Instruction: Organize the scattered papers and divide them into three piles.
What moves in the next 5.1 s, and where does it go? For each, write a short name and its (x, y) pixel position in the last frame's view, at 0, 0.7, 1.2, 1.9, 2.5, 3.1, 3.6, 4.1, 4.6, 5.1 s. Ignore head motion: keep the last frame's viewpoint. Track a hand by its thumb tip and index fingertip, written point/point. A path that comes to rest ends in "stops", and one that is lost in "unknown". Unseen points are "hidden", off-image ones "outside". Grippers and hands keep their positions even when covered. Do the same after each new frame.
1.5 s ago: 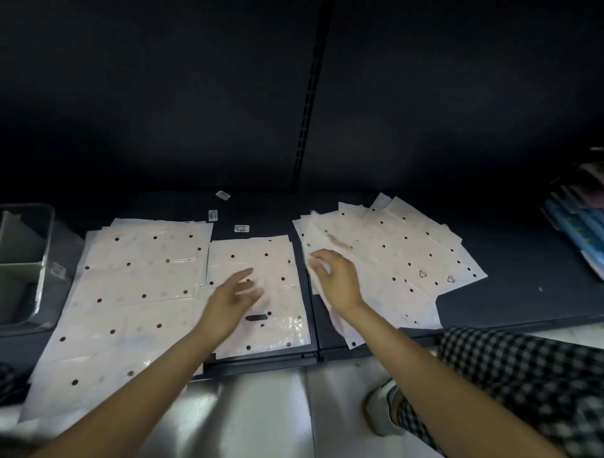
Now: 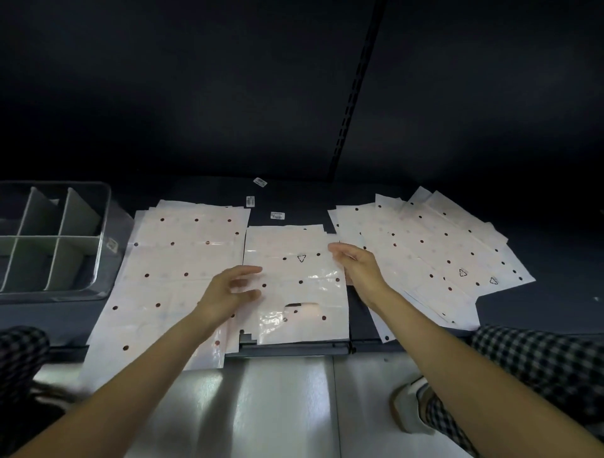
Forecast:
large pink dotted bag: (444, 250) (450, 253) (350, 256) (215, 290) (161, 311) (158, 303) (158, 303) (158, 303) hidden hidden
large pink dotted bag: hidden hidden hidden hidden (421, 267) (418, 265) (332, 264) (275, 286) (184, 276) (173, 289)
left hand: (260, 293)/(264, 270) (295, 328)/(303, 294) (315, 269)/(304, 247) (207, 256)/(209, 244) (148, 297)/(125, 291) (207, 325)/(200, 294) (249, 274)/(244, 262) (232, 286)/(244, 276) (125, 298)/(134, 270) (196, 315)/(198, 289)
right hand: (332, 252)/(326, 246) (433, 284)/(442, 283) (340, 241)/(359, 261) (242, 333)/(233, 308) (352, 285)/(354, 266) (414, 279)/(417, 297) (327, 265)/(323, 263) (270, 341)/(255, 320) (425, 292)/(441, 280) (395, 280)/(394, 285)

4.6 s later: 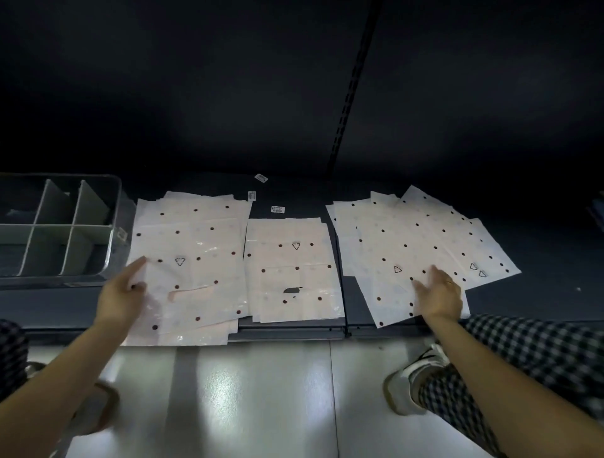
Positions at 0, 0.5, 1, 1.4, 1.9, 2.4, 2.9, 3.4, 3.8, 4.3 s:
large pink dotted bag: (189, 264) (179, 277) stops
small pink dotted bag: (429, 255) (422, 259) (313, 285) (294, 320) (288, 276) (302, 285) (300, 275) (292, 270) stops
small pink dotted bag: hidden hidden hidden hidden hidden hidden hidden (431, 251) (432, 257) (334, 242)
left hand: (135, 283)/(143, 258) (201, 300)/(202, 277) (294, 304)/(282, 262) (262, 284)/(271, 291) (252, 260)/(247, 231) (291, 310)/(291, 285) (293, 307)/(293, 276) (292, 315)/(292, 281) (292, 314)/(292, 283) (316, 272)/(311, 263)
right hand: (417, 281)/(432, 270) (388, 270)/(387, 274) (294, 248)/(298, 257) (278, 286)/(279, 223) (325, 255)/(327, 259) (340, 264)/(346, 263) (325, 251)/(319, 242) (373, 253)/(375, 238) (440, 278)/(442, 279) (342, 246)/(340, 252)

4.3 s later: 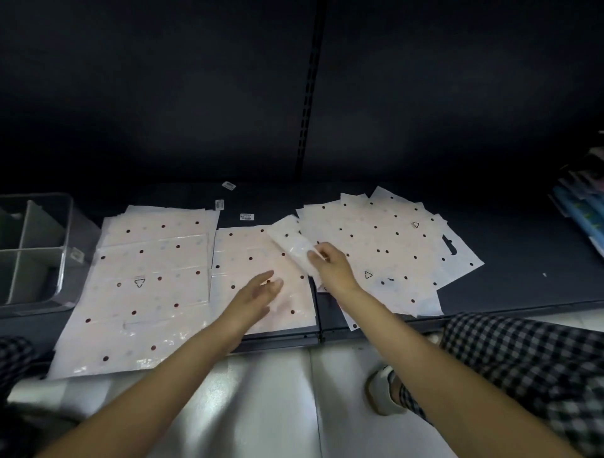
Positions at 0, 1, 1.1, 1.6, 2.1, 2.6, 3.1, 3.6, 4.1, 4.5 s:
small pink dotted bag: (300, 247) (263, 280) (258, 279) (258, 279) (258, 279) (258, 279) (258, 279) (258, 279) hidden hidden
large pink dotted bag: (377, 255) (377, 255) (375, 259) (317, 254) (245, 276) (149, 282) (142, 287) stops
small pink dotted bag: hidden hidden hidden hidden hidden (397, 256) (400, 262) (306, 302) (259, 284) (253, 281)
left hand: (281, 280)/(278, 270) (240, 287)/(244, 272) (247, 292)/(248, 279) (285, 297)/(279, 274) (222, 279)/(208, 256) (104, 296)/(105, 278) (191, 313)/(176, 295) (259, 318)/(249, 275) (230, 279)/(215, 258) (234, 281)/(218, 257)
right hand: (310, 250)/(308, 257) (381, 279)/(387, 272) (383, 276)/(386, 277) (318, 250)/(315, 255) (249, 309)/(238, 288) (390, 282)/(406, 274) (410, 285)/(400, 286) (301, 245)/(296, 246) (332, 260)/(342, 250) (361, 276)/(361, 277)

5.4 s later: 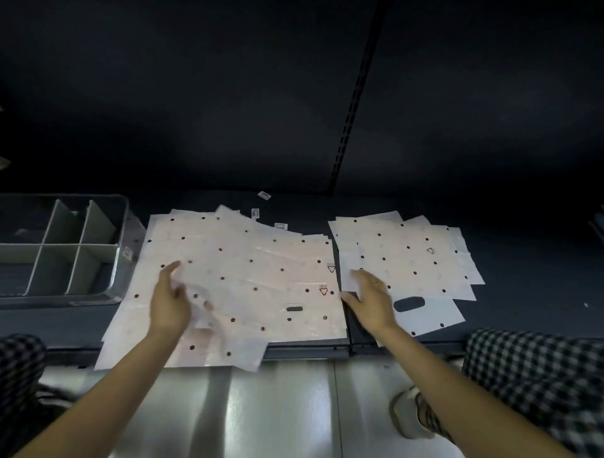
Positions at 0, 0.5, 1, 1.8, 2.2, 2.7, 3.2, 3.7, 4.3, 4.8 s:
large pink dotted bag: (231, 283) (181, 286) (181, 286) (181, 286) (181, 286) hidden hidden hidden hidden hidden
large pink dotted bag: (401, 260) (401, 260) (342, 272) (292, 290) (264, 266) (244, 276) (237, 266) (184, 284) stops
small pink dotted bag: hidden hidden hidden hidden hidden (409, 259) (409, 259) (410, 262) (407, 269) (306, 300)
left hand: (175, 288)/(180, 263) (173, 314)/(166, 289) (254, 303)/(249, 279) (237, 273)/(222, 258) (210, 263)/(193, 259) (192, 280)/(189, 272) (181, 286)/(192, 269) (134, 322)/(144, 305) (225, 329)/(225, 297) (274, 293)/(264, 263)
right hand: (342, 292)/(352, 272) (361, 288)/(372, 276) (341, 247)/(330, 251) (269, 293)/(278, 307) (278, 321)/(261, 317) (323, 292)/(316, 281) (388, 284)/(405, 264) (407, 284)/(403, 282) (399, 267)/(392, 270) (311, 259)/(311, 261)

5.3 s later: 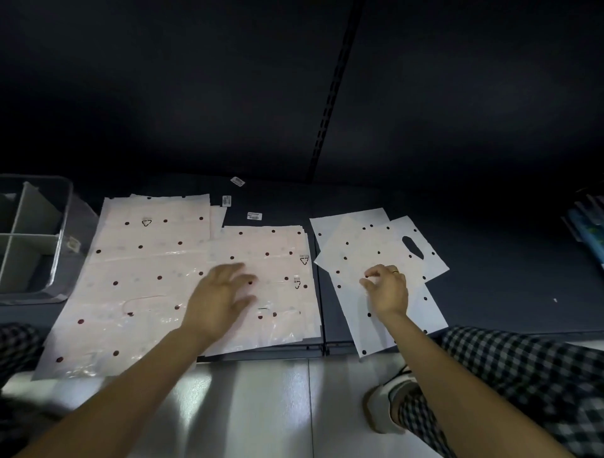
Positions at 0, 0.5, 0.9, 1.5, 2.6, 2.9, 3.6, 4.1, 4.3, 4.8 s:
small pink dotted bag: (368, 260) (372, 255) (289, 239) (271, 296) hidden hidden hidden hidden hidden hidden
small pink dotted bag: (411, 250) (411, 250) (411, 250) (411, 250) (264, 286) stops
large pink dotted bag: (376, 288) (376, 288) (376, 288) (376, 288) (376, 288) (380, 274) (223, 246) (85, 290) (70, 292) outside
left hand: (256, 295)/(254, 270) (277, 319)/(278, 281) (234, 229)/(242, 236) (232, 280)/(225, 263) (237, 281)/(224, 246) (237, 285)/(229, 250) (258, 278)/(246, 242) (109, 302)/(92, 273) (101, 314)/(90, 269) (79, 323)/(100, 321)
right hand: (361, 280)/(364, 276) (374, 270)/(372, 273) (309, 267)/(300, 263) (353, 263)/(370, 250) (332, 277)/(356, 254) (356, 274)/(361, 278) (259, 230)/(255, 238) (161, 315)/(168, 290) (163, 321)/(174, 291) (112, 365)/(148, 307)

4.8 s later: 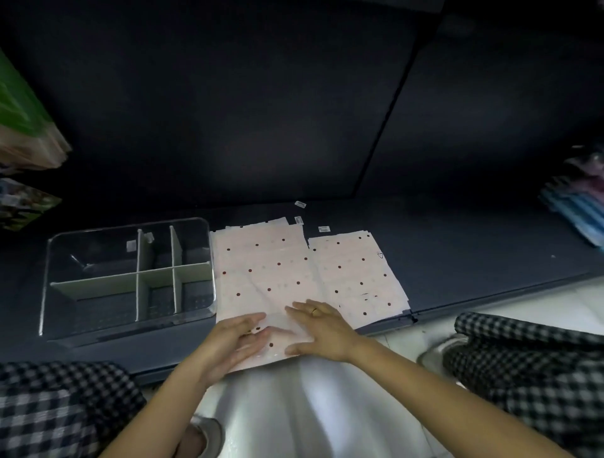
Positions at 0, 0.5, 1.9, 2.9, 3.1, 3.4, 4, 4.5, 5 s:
large pink dotted bag: (266, 293) (259, 299) (279, 307) (266, 294) (269, 305) (274, 309) (279, 310) (279, 299) (280, 298)
left hand: (258, 320)/(268, 317) (241, 286)/(255, 282) (262, 345)/(264, 331) (285, 370)/(281, 329) (286, 369)/(284, 327) (273, 369)/(276, 331) (275, 343)/(271, 336) (254, 326)/(251, 310) (289, 338)/(280, 301)
right hand: (286, 347)/(287, 305) (305, 294)/(305, 296) (296, 299)/(299, 303) (293, 269)/(294, 267) (280, 345)/(278, 315) (329, 372)/(327, 335) (327, 345)/(318, 339) (308, 302)/(310, 308) (304, 290)/(309, 297)

